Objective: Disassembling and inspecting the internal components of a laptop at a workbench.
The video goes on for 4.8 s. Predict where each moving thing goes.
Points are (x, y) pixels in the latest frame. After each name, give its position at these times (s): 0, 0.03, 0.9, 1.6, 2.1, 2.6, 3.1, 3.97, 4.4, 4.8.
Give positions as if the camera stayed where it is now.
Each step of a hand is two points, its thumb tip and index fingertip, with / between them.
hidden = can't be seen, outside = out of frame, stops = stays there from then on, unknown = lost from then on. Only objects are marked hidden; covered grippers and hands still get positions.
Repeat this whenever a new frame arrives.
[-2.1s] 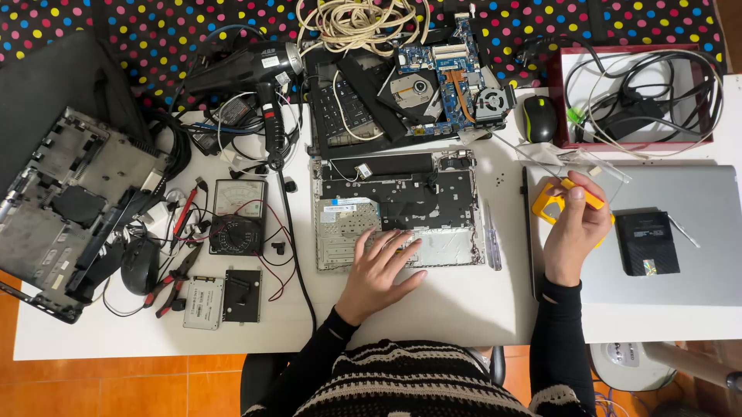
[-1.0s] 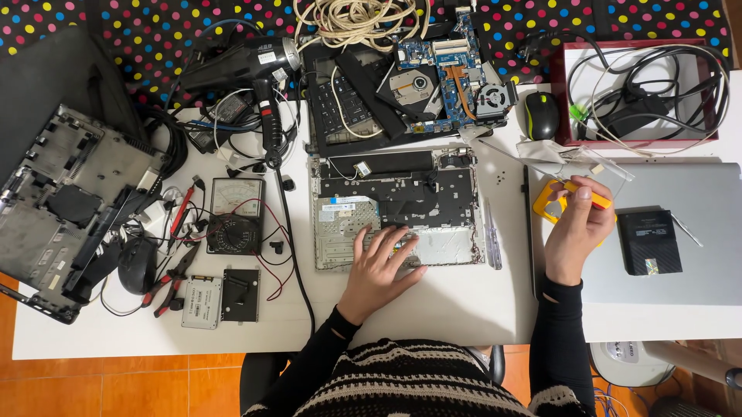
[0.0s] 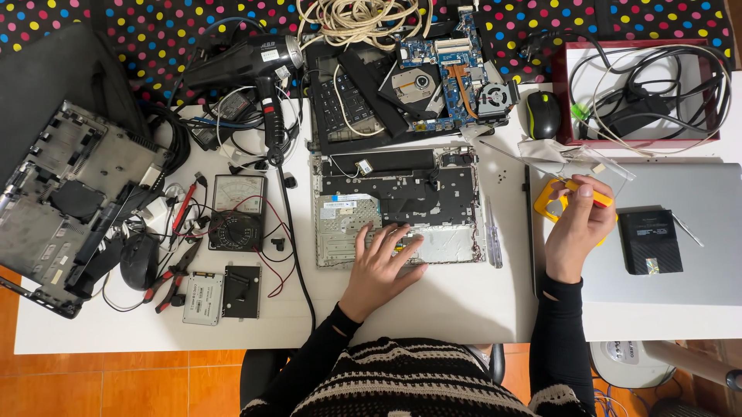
yellow and red screwdriver: (575, 186) (575, 187) (578, 188) (545, 204) (490, 218) (503, 226) (512, 222) (524, 217) stops
left hand: (425, 268)/(420, 240) (425, 268)/(420, 239) (424, 268)/(421, 239) (433, 270)/(417, 225) (430, 257)/(407, 211) (426, 245)/(405, 201) (425, 239)/(405, 206) (415, 214)/(394, 181) stops
right hand: (586, 187)/(576, 180) (586, 187)/(576, 180) (591, 188)/(580, 182) (546, 202)/(544, 197) (485, 223)/(485, 215) (499, 228)/(498, 223) (507, 223)/(506, 218) (521, 216)/(519, 211) stops

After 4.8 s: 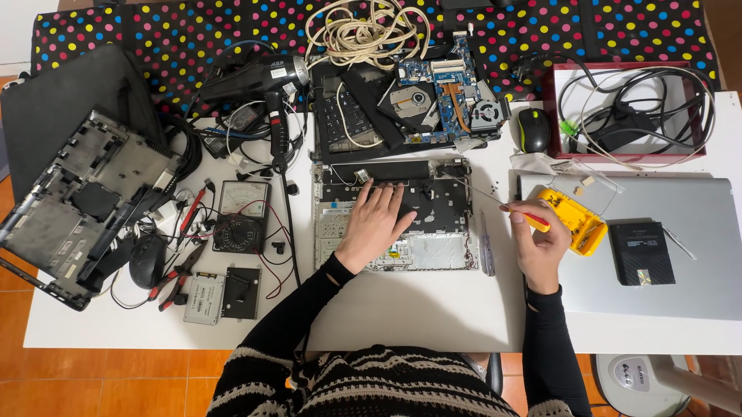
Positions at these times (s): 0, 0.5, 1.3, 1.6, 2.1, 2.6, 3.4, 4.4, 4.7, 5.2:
yellow and red screwdriver: (517, 212) (517, 211) (518, 211) (516, 210) (433, 220) (481, 218) (513, 192) stops
left hand: (413, 215)/(397, 185) (413, 212)/(397, 185) (414, 213)/(397, 184) (413, 213)/(398, 184) (334, 225)/(315, 197) (379, 204)/(366, 177) (410, 194)/(392, 166) (396, 189)/(384, 166) stops
right hand: (513, 212)/(513, 208) (514, 211)/(514, 207) (515, 210)/(515, 206) (514, 210)/(513, 206) (423, 219)/(421, 217) (473, 214)/(471, 212) (510, 189)/(508, 185) stops

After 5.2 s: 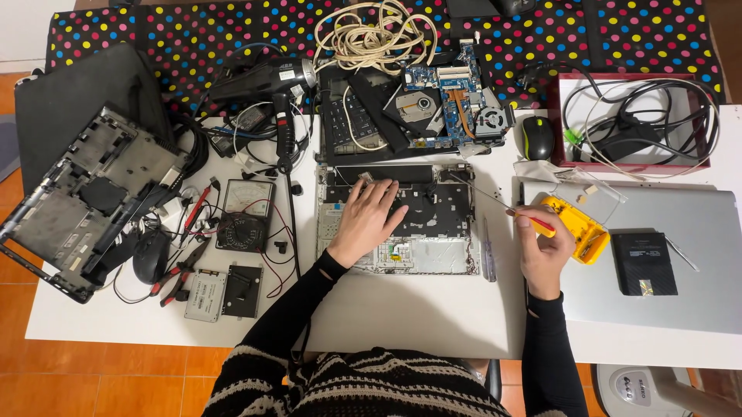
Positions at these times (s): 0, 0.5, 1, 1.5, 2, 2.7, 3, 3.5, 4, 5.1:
yellow and red screwdriver: (523, 218) (522, 217) (521, 216) (522, 217) (523, 217) (522, 216) (523, 216) (526, 216) (558, 229) (537, 269)
left hand: (404, 209)/(394, 183) (407, 212)/(392, 185) (408, 210)/(395, 182) (408, 210)/(396, 182) (410, 212)/(399, 181) (415, 219)/(395, 186) stops
right hand: (519, 216)/(520, 211) (519, 215)/(517, 210) (519, 215)/(517, 210) (518, 215)/(519, 211) (519, 214)/(519, 210) (520, 216)/(519, 211) (519, 214)/(520, 209) (523, 213)/(523, 210) (553, 230)/(555, 224) (530, 271)/(534, 263)

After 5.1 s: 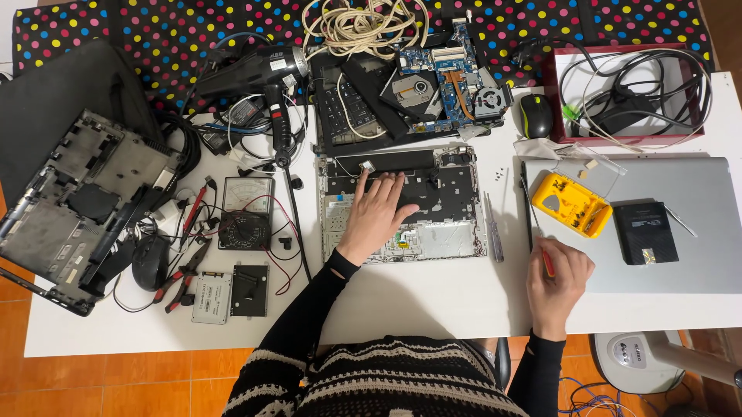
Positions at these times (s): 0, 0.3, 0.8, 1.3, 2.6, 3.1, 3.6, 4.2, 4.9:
yellow and red screwdriver: (543, 247) (542, 247) (540, 253) (536, 255) (523, 250) (521, 250) (534, 247) (550, 243) (550, 243)
left hand: (416, 208)/(398, 174) (417, 207)/(398, 175) (415, 206)/(402, 171) (416, 196)/(405, 173) (419, 205)/(406, 178) (420, 205)/(406, 178) (424, 212)/(409, 178) (344, 236)/(321, 215) (414, 251)/(400, 218)
right hand: (536, 249)/(540, 241) (535, 250)/(538, 241) (534, 252)/(536, 241) (532, 253)/(534, 238) (518, 253)/(519, 239) (516, 253)/(515, 239) (503, 252)/(499, 243) (480, 291)/(472, 282) (490, 299)/(483, 289)

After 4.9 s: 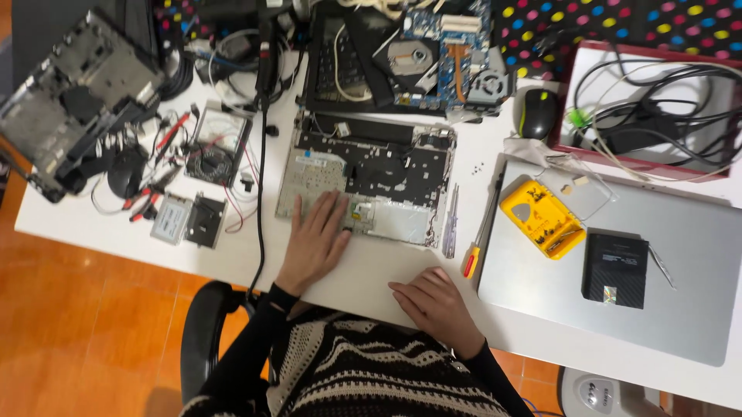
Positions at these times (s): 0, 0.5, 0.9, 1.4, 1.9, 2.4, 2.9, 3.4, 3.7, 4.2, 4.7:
left hand: (346, 231)/(343, 197) (315, 227)/(311, 197) (279, 244)/(280, 234) (288, 265)/(284, 260) (312, 207)/(313, 166) (336, 203)/(342, 169) (336, 215)/(344, 182) (339, 216)/(346, 185) (334, 210)/(341, 178) (316, 192)/(328, 171) (305, 195)/(321, 176)
right hand: (396, 295)/(393, 284) (400, 275)/(398, 268) (407, 284)/(409, 273) (408, 279)/(409, 267) (413, 284)/(410, 275) (378, 224)/(388, 195) (402, 226)/(409, 203) (397, 231)/(402, 217) (399, 229)/(402, 215) stops

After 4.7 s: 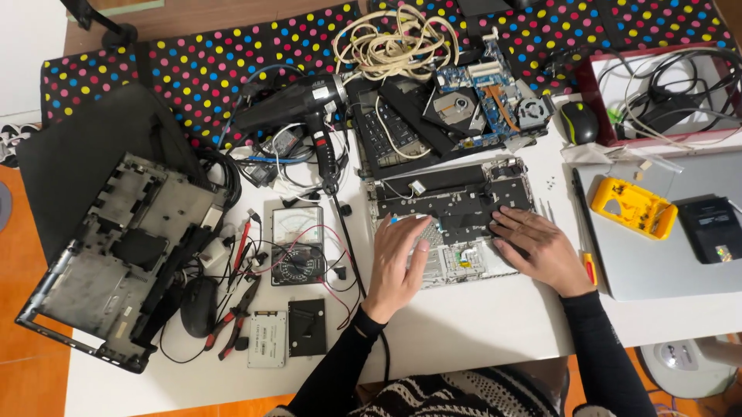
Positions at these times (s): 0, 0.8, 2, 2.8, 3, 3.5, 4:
left hand: (423, 241)/(427, 218) (435, 243)/(436, 219) (403, 225)/(400, 204) (404, 224)/(403, 205) (408, 222)/(405, 202) (399, 222)/(393, 200) (398, 222)/(393, 202)
right hand: (498, 243)/(496, 227) (502, 239)/(499, 226) (500, 262)/(498, 223) (496, 258)/(496, 223) (493, 258)/(493, 222) (560, 260)/(567, 240) (566, 257)/(575, 243)

